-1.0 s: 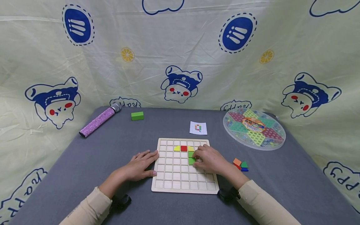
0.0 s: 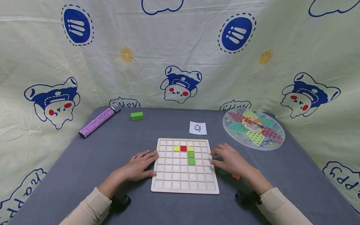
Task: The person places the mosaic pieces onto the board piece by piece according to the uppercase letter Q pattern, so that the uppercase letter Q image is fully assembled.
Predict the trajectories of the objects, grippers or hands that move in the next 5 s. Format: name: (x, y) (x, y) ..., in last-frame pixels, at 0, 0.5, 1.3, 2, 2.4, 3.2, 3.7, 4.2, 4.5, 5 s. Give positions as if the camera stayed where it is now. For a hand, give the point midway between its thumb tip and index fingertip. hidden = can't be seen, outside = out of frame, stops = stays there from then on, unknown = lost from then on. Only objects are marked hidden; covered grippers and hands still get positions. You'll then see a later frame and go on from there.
orange square tile: (236, 177) (236, 177) (235, 176) (234, 174) (233, 174) (217, 168) (200, 162) (187, 156) (181, 154) (176, 153)
right hand: (216, 158) (232, 162) (242, 174) (239, 172) (238, 172) (223, 168) (206, 161) (194, 157) (189, 154) (183, 153)

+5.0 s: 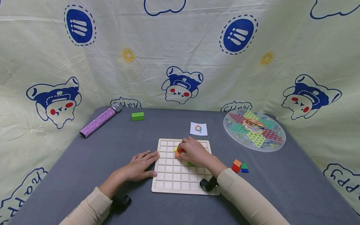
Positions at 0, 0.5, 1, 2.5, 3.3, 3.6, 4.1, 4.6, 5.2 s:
orange square tile: (237, 163) (237, 163) (237, 163) hidden (237, 162) (237, 163) (238, 163) (237, 163) (228, 162)
right hand: (184, 153) (183, 154) (184, 154) (221, 154) (237, 159) (239, 162) (243, 164) (243, 164) (235, 162)

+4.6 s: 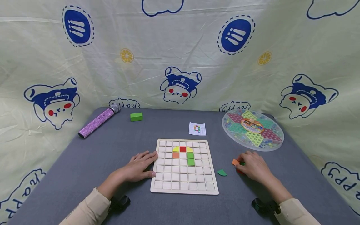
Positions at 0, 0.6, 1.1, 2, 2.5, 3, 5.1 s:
orange square tile: (235, 162) (227, 162) (204, 163) (178, 161) stops
right hand: (242, 163) (233, 162) (210, 162) (185, 161) (183, 161) (183, 161) (228, 171)

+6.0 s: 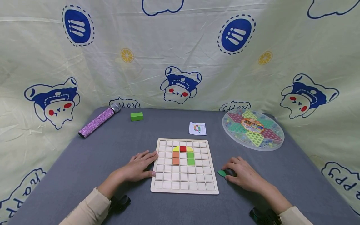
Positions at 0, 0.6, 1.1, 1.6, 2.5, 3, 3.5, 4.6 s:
dark green quarter-circle tile: (222, 173) (216, 172) (199, 171) (183, 171) (176, 168) stops
right hand: (229, 173) (224, 172) (206, 171) (191, 170) (185, 168) (185, 168) (185, 167) (226, 165)

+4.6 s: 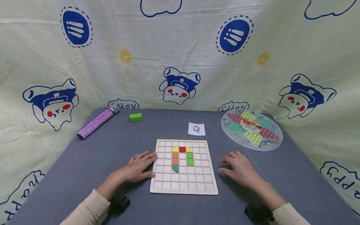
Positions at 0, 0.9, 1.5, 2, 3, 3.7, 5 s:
red square tile: hidden (241, 171) (241, 171) (240, 171) (208, 171) (188, 171) (183, 169)
right hand: (225, 166) (247, 171) (249, 173) (248, 173) (216, 172) (196, 169) (192, 168)

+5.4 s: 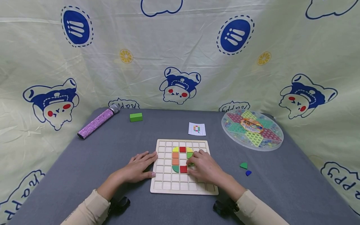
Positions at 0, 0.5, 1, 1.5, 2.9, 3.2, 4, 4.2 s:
dark green quarter-circle tile: (244, 166) (244, 166) (244, 166) (244, 166) (243, 165) (240, 165) (230, 166) (228, 167)
right hand: (194, 167) (209, 163) (228, 162) (242, 165) (248, 167) (245, 167) (236, 167) (234, 167)

